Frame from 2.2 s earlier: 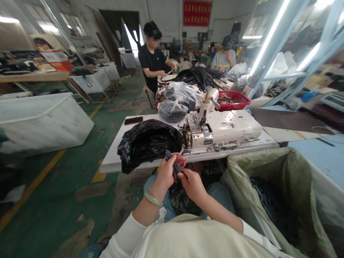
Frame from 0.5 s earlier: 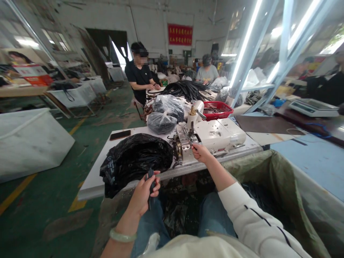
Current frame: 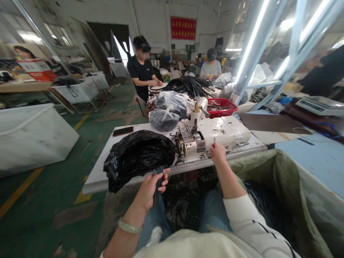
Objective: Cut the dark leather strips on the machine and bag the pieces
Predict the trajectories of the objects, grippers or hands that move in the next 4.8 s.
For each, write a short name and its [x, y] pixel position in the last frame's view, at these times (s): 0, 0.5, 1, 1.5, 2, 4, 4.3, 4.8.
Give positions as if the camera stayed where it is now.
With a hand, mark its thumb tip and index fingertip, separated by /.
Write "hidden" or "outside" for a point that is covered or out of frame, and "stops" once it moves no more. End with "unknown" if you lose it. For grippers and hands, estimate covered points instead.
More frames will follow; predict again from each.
bunch of dark leather strips: [159, 181] [176, 182] [158, 182] [166, 185] [165, 180] [164, 190] [172, 186] [173, 186]
dark leather strip: hidden hidden [178, 183] [181, 189] [182, 185] [224, 141] hidden hidden
left hand: [165, 174]/[168, 171] [178, 171]/[182, 166] [163, 170]/[166, 167] [178, 174]/[171, 177] [177, 170]/[168, 175] [169, 175]/[175, 177] [179, 176]/[181, 174] [180, 173]/[182, 175]
right hand: [213, 142]/[210, 145] [191, 175]/[188, 182] [178, 181]/[177, 186] [181, 183]/[174, 191] [186, 177]/[174, 189] [224, 142]/[217, 147] [253, 172]/[256, 173] [178, 182]/[179, 185]

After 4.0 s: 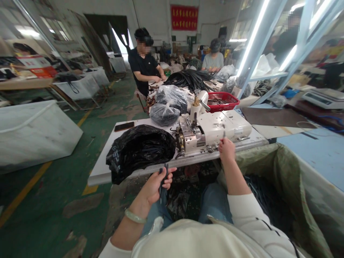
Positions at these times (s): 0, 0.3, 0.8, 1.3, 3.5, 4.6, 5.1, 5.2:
bunch of dark leather strips: [163, 182] [171, 178] [172, 179] [167, 173] [161, 181] [166, 179] [165, 178] [161, 186]
dark leather strip: hidden hidden [178, 172] [183, 178] hidden hidden hidden hidden
dark leather strip: hidden hidden hidden hidden hidden [185, 173] [193, 149] [197, 145]
left hand: [168, 168]/[174, 170] [178, 169]/[180, 167] [179, 166]/[181, 168] [180, 166]/[180, 169] [168, 171]/[172, 170] [182, 180]/[179, 184] [175, 176]/[178, 178] [169, 173]/[175, 179]
right hand: [224, 136]/[216, 141] [251, 166]/[255, 167] [177, 175]/[179, 177] [182, 175]/[183, 182] [244, 153]/[241, 157] [188, 169]/[185, 169] [194, 146]/[191, 155] [197, 139]/[194, 148]

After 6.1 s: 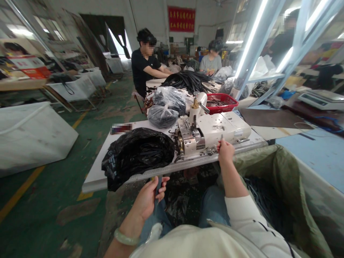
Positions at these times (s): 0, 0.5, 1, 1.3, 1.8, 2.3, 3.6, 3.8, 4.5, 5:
bunch of dark leather strips: [158, 189] [177, 188] [174, 190] [182, 184] [174, 170] [195, 139] hidden hidden hidden hidden
left hand: [160, 177]/[166, 179] [167, 163]/[187, 173] [172, 173]/[181, 184] [175, 183]/[171, 187] [168, 172]/[169, 168] [157, 177]/[158, 178] [156, 153]/[156, 152] [150, 147]/[151, 149] [160, 174]/[158, 184] [167, 176]/[165, 180]
right hand: [223, 141]/[220, 144] [204, 169]/[201, 164] [185, 185]/[181, 184] [195, 187]/[192, 184] [182, 167]/[184, 174] [195, 137]/[196, 142] unknown

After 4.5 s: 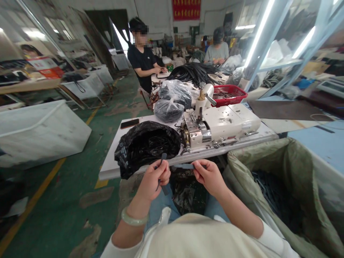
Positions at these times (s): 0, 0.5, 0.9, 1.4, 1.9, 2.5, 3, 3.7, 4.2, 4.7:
small bunch of dark leather strips: [163, 161] [165, 163] [171, 160] [162, 178] [164, 175] [169, 170] [159, 172] [157, 190] [159, 185] [174, 168]
dark leather strip: [183, 166] [185, 170] [192, 146] [201, 131] hidden hidden hidden hidden hidden hidden
dark leather strip: hidden hidden hidden hidden hidden hidden [183, 171] [200, 131] [215, 129] hidden
left hand: [168, 162]/[166, 172] [174, 164]/[172, 169] [173, 161]/[175, 166] [166, 168]/[168, 175] [170, 164]/[174, 168] [186, 168]/[183, 175] [176, 169]/[172, 178] [164, 174]/[160, 176] [158, 164]/[162, 171] [155, 147]/[176, 149]
right hand: [195, 162]/[194, 169] [195, 173]/[190, 166] [195, 147]/[196, 155] [202, 130]/[203, 133] unknown

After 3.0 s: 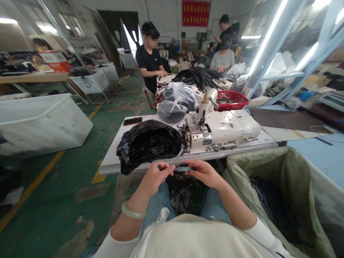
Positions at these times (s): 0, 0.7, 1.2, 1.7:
small bunch of dark leather strips: [160, 168] [156, 187] [158, 181] [175, 166]
dark leather strip: [183, 169] [201, 133] [216, 132] hidden
left hand: [177, 166]/[172, 175] [164, 171]/[159, 173] [159, 161]/[162, 168] [158, 144]/[178, 147]
right hand: [189, 174]/[184, 166] [201, 133]/[202, 136] [216, 132]/[213, 135] unknown

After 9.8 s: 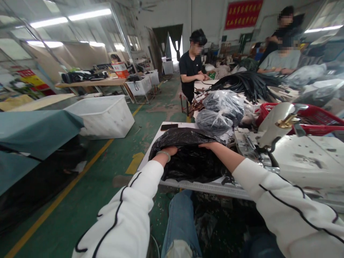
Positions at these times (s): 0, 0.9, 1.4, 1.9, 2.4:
black plastic bag: [188, 153] [188, 156] [185, 153] [181, 149] [184, 159]
right hand: [193, 146]/[193, 143] [198, 159]/[198, 164] unknown

